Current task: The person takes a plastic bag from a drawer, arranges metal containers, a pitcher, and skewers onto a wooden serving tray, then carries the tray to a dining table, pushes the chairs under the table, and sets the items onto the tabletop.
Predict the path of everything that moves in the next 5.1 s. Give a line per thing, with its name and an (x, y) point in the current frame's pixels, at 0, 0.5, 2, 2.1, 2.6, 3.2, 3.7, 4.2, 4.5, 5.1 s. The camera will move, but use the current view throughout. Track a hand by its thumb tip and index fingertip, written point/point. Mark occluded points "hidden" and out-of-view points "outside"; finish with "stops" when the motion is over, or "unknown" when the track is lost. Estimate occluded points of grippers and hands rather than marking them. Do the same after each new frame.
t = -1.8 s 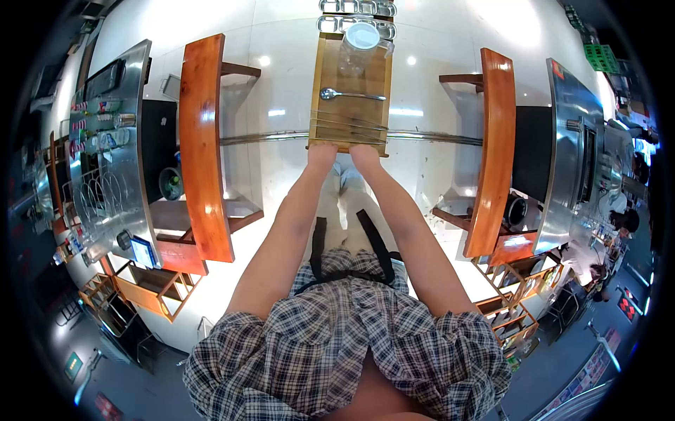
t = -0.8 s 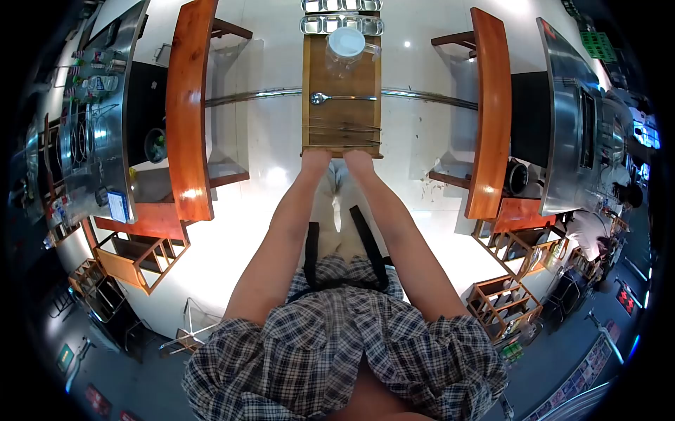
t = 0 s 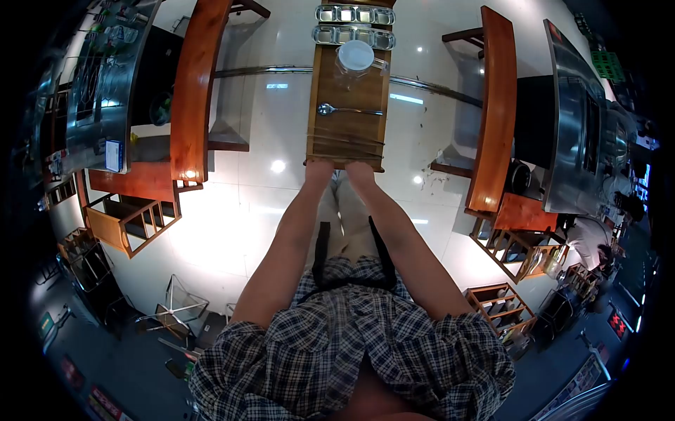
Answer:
wooden serving cart with tray top: (350, 89) (349, 101) (350, 119) (350, 119) (348, 110) (348, 110) (348, 110) (263, 133) (240, 119) (272, 141)
clear pitcher with white lid: (354, 62) (352, 72) (354, 96) (358, 98) (356, 111) (356, 111) (356, 111) (356, 111) (356, 111) (251, 150)
left hand: (326, 169)/(328, 167) (326, 176)/(328, 175) (325, 203)/(328, 196) (325, 204)/(329, 192) (376, 200)/(383, 187) (422, 132)/(422, 116) (392, 67)/(381, 54) (276, 106)/(265, 97) (250, 101)/(247, 95) (226, 225)/(219, 226)
right hand: (351, 172)/(351, 173) (349, 181)/(350, 183) (353, 205)/(349, 194) (354, 207)/(351, 196) (408, 204)/(409, 191) (454, 124)/(452, 108) (413, 46)/(401, 34) (287, 64)/(285, 54) (276, 61)/(276, 49) (319, 62)/(325, 52)

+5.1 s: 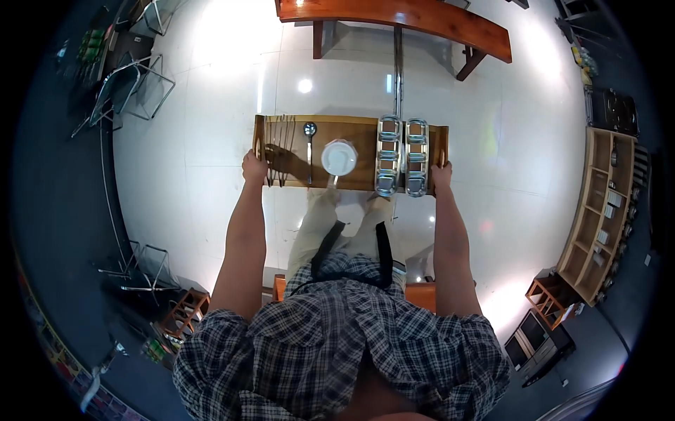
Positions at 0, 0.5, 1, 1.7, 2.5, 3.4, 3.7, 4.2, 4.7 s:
wooden serving cart with tray top: (351, 154) (370, 168) (363, 168) (363, 181) stops
clear pitcher with white lid: (340, 158) (368, 180) (362, 182) (326, 176) (359, 182) (377, 200) stops
left hand: (260, 159)/(253, 151) (282, 161)/(276, 161) (271, 162)/(268, 163) (276, 150)/(260, 140) (350, 170)/(355, 160) (290, 171)/(303, 156) (269, 177)/(277, 169) (263, 178)/(278, 171) (270, 177)/(283, 176)
right hand: (433, 165)/(443, 161) (457, 177)/(463, 177) (455, 175)/(456, 176) (409, 176)/(423, 164) (384, 178)/(373, 170) (340, 238)/(336, 237) (291, 212)/(291, 204) (274, 197)/(282, 185) (278, 183)/(285, 180)

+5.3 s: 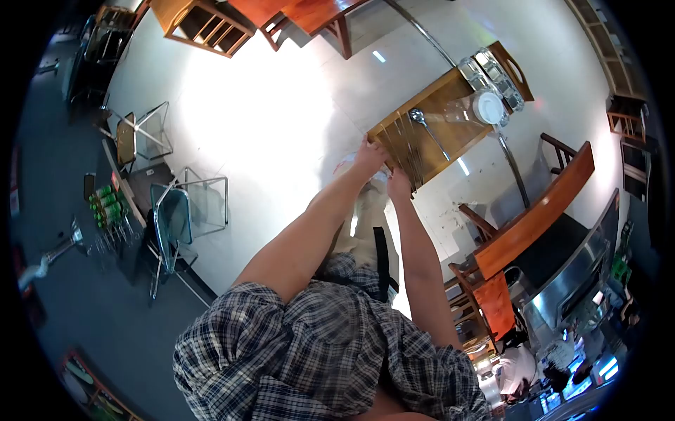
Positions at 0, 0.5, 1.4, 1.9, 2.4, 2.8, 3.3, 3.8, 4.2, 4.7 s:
wooden serving cart with tray top: (451, 120) (445, 118) (396, 139) (364, 144) (330, 148) (290, 137) (245, 117) (213, 109) (209, 108) (219, 111)
clear pitcher with white lid: (478, 108) (477, 112) (421, 130) (383, 136) (339, 143) (292, 133) (230, 115) (196, 106) (189, 108) (201, 110)
left hand: (379, 162)/(384, 156) (375, 156)/(374, 156) (317, 166)/(319, 165) (288, 163)/(290, 163) (257, 163)/(260, 163) (225, 142)/(229, 143) (191, 118)/(193, 117) (172, 111)/(175, 110) (169, 113)/(172, 111) (175, 115)/(172, 107)
right hand: (390, 175)/(393, 168) (386, 171)/(386, 173) (330, 186)/(329, 185) (296, 183)/(297, 181) (265, 181)/(266, 179) (230, 162)/(231, 161) (185, 135)/(189, 136) (166, 126)/(172, 125) (166, 123)/(170, 121) (238, 133)/(235, 133)

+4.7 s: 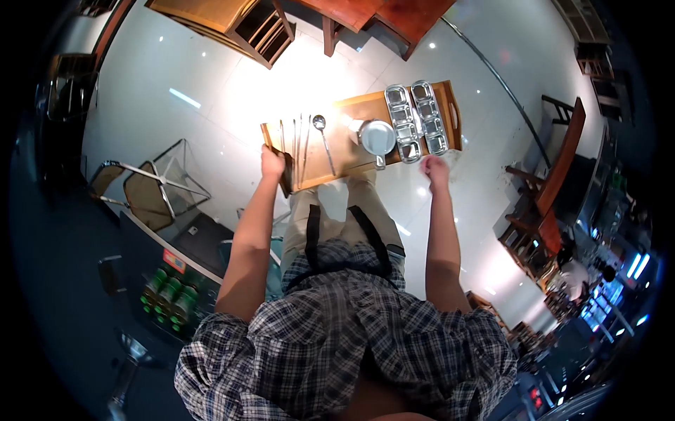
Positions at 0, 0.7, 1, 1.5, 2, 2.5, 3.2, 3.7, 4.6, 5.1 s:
wooden serving cart with tray top: (361, 137) (364, 136) (357, 138) (323, 136) (264, 141) (229, 157) (209, 189) (209, 198) (220, 189) (204, 209)
clear pitcher with white lid: (372, 137) (371, 143) (369, 145) (320, 141) (252, 145) (209, 165) (194, 198) (197, 207) (215, 195) (191, 222)
left hand: (280, 153)/(265, 143) (273, 161)/(270, 165) (267, 179)/(266, 183) (253, 216)/(255, 220) (234, 242)/(236, 241) (237, 259)/(241, 258) (249, 269)/(258, 270) (269, 266)/(277, 265) (290, 254)/(291, 251) (266, 273)/(268, 277)
right hand: (428, 159)/(424, 160) (446, 110)/(450, 107) (440, 98)/(441, 97) (384, 56)/(385, 60) (286, 23)/(293, 28) (193, 54)/(200, 54) (133, 133)/(140, 131) (136, 164)/(140, 162) (150, 156)/(148, 149) (144, 171)/(137, 175)

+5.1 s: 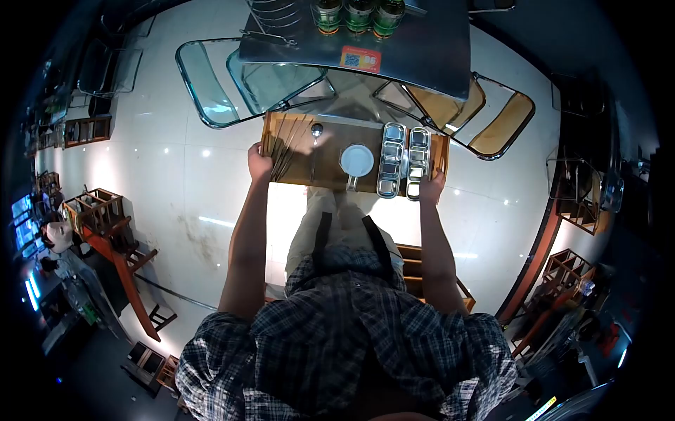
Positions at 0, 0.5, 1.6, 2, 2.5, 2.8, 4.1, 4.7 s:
wooden serving cart with tray top: (354, 155) (333, 149) stops
transparent blue folding chair: (243, 81) (243, 81) (225, 62) (231, 57) (245, 70) (244, 64) (240, 18) (244, 14)
left hand: (264, 152)/(260, 144) (227, 153)/(229, 141) (168, 91)/(175, 77) (160, 53)/(167, 44) (167, 2)/outside outside outside outside
right hand: (428, 177)/(438, 169) (381, 155)/(376, 147) (178, 101)/(189, 83) (175, 72)/(191, 56) (184, 55)/(196, 40) (187, 45)/(198, 33) (183, 29)/(193, 33) (187, 30)/(199, 27)

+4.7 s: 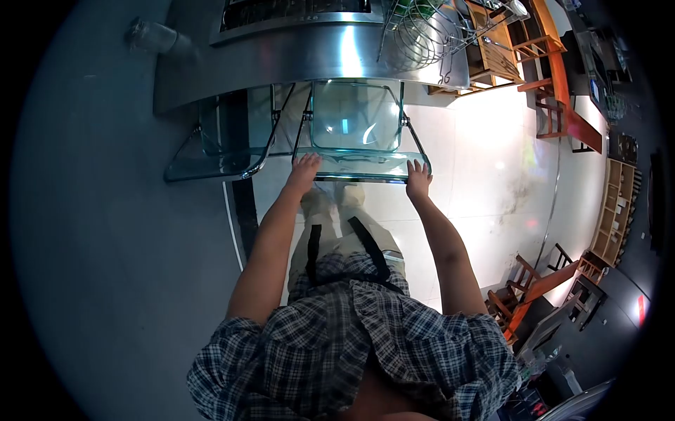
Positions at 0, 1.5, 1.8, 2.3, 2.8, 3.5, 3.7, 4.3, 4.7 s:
transparent blue folding chair: (359, 135) (349, 133) (340, 131) (340, 131) (340, 134) (355, 133) (361, 134) (363, 124) (363, 136)
left hand: (311, 175)/(320, 157) (230, 187)/(225, 170) (224, 186)/(224, 169) (224, 187)/(224, 169) (230, 187)/(230, 170) (309, 189)/(320, 172) (356, 192)/(364, 174) (370, 176)/(358, 158) (452, 126)/(450, 118)
right hand: (411, 181)/(409, 162) (311, 183)/(304, 167) (239, 185)/(232, 171) (234, 184)/(228, 171) (292, 184)/(296, 166) (359, 188)/(367, 171) (394, 194)/(398, 172) (426, 174)/(421, 160) (489, 128)/(483, 122)

